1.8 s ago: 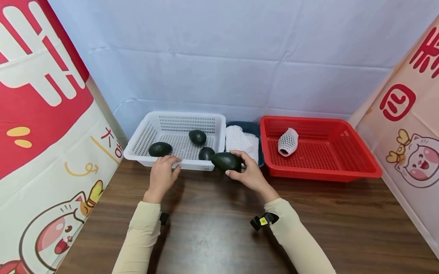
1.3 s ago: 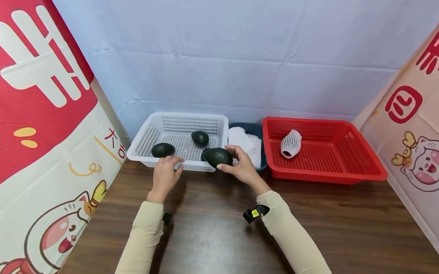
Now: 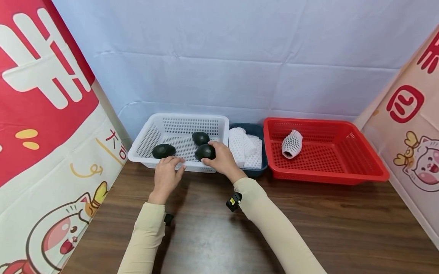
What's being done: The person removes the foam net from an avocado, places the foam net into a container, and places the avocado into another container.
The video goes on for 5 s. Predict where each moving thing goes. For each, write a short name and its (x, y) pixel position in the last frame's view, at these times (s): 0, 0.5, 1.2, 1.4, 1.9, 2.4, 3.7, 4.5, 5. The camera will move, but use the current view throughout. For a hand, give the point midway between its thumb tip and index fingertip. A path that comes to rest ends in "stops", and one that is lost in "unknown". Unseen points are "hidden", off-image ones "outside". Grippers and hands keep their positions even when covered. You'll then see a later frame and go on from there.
dark green avocado: (205, 153) (186, 139) stops
right hand: (210, 150) (210, 152) (213, 161) (213, 162) (218, 161) (228, 156) (265, 140) (279, 140) (287, 140)

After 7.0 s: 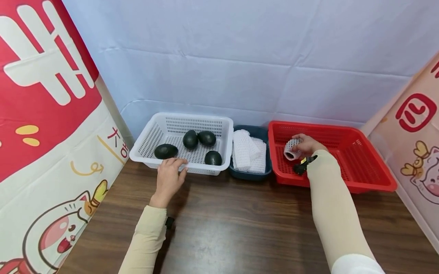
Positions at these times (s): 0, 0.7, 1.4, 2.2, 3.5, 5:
dark green avocado: (294, 149) (299, 143) (302, 142) (300, 146) (292, 159) (283, 177)
white foam net sleeve: (293, 148) (298, 142) (301, 141) (300, 144) (294, 158) (290, 180)
left hand: (192, 165) (192, 165) (192, 165) (192, 165) (192, 165) (218, 173)
right hand: (297, 144) (300, 140) (302, 139) (299, 145) (295, 161) (289, 177)

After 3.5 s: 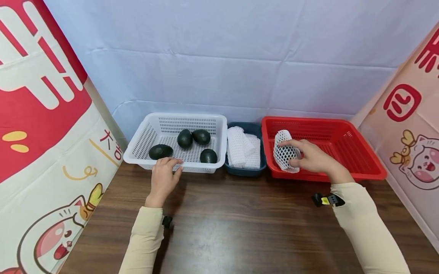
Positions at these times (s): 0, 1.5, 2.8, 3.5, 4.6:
dark green avocado: (286, 154) (277, 172) (260, 183) (251, 189) (248, 200)
white foam net sleeve: (285, 152) (276, 170) (259, 182) (250, 188) (247, 198)
left hand: (187, 165) (214, 171) (238, 183) (244, 183) (249, 188)
right hand: (288, 156) (284, 172) (270, 181) (261, 189) (258, 197)

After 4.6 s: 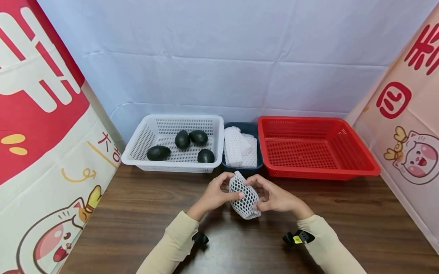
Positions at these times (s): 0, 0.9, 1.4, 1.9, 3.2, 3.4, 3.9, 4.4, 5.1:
dark green avocado: (244, 198) (239, 190) (236, 183) (239, 183) (246, 190) (246, 192) (247, 193) (249, 195) (250, 198)
white foam net sleeve: (244, 196) (237, 188) (234, 182) (236, 182) (242, 190) (242, 191) (242, 192) (241, 195) (238, 198)
left hand: (245, 186) (234, 184) (230, 175) (233, 174) (238, 189) (238, 190) (237, 192) (234, 195) (231, 197)
right hand: (254, 195) (261, 191) (261, 193) (264, 185) (261, 192) (260, 193) (262, 195) (264, 194) (262, 198)

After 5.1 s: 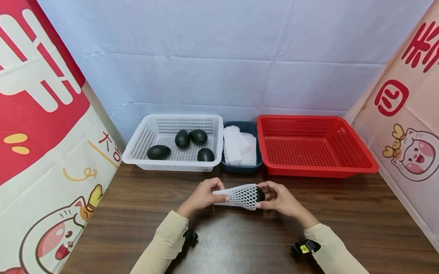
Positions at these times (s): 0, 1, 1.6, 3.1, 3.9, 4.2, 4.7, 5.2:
dark green avocado: (249, 196) (245, 202) (244, 202) (246, 205) (256, 200) (259, 199) (261, 198) (271, 194)
white foam net sleeve: (237, 196) (237, 202) (235, 203) (233, 204) (222, 199) (220, 199) (223, 194) (226, 187)
left hand: (231, 195) (241, 201) (239, 202) (239, 203) (230, 197) (228, 195) (228, 190) (231, 177)
right hand: (262, 196) (254, 201) (253, 203) (250, 205) (262, 200) (264, 199) (265, 198) (276, 194)

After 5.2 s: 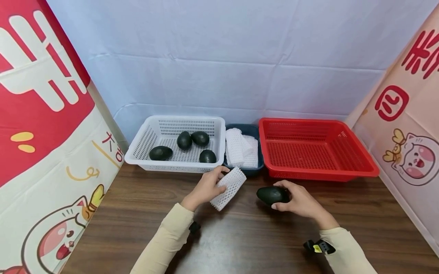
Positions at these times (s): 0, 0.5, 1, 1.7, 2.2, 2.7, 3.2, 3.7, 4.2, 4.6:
dark green avocado: (273, 196) (283, 194) (295, 192) (304, 191) (307, 192) (315, 192) (317, 195) (312, 194) (301, 192) (295, 188)
white foam net sleeve: (228, 188) (235, 178) (241, 172) (245, 155) (247, 148) (250, 145) stops
left hand: (233, 179) (237, 172) (243, 168) (246, 154) (250, 149) (254, 146) (257, 149) (256, 153) (252, 161) (247, 165)
right hand: (278, 196) (288, 192) (300, 192) (310, 191) (313, 192) (321, 192) (323, 195) (317, 194) (307, 191) (303, 187)

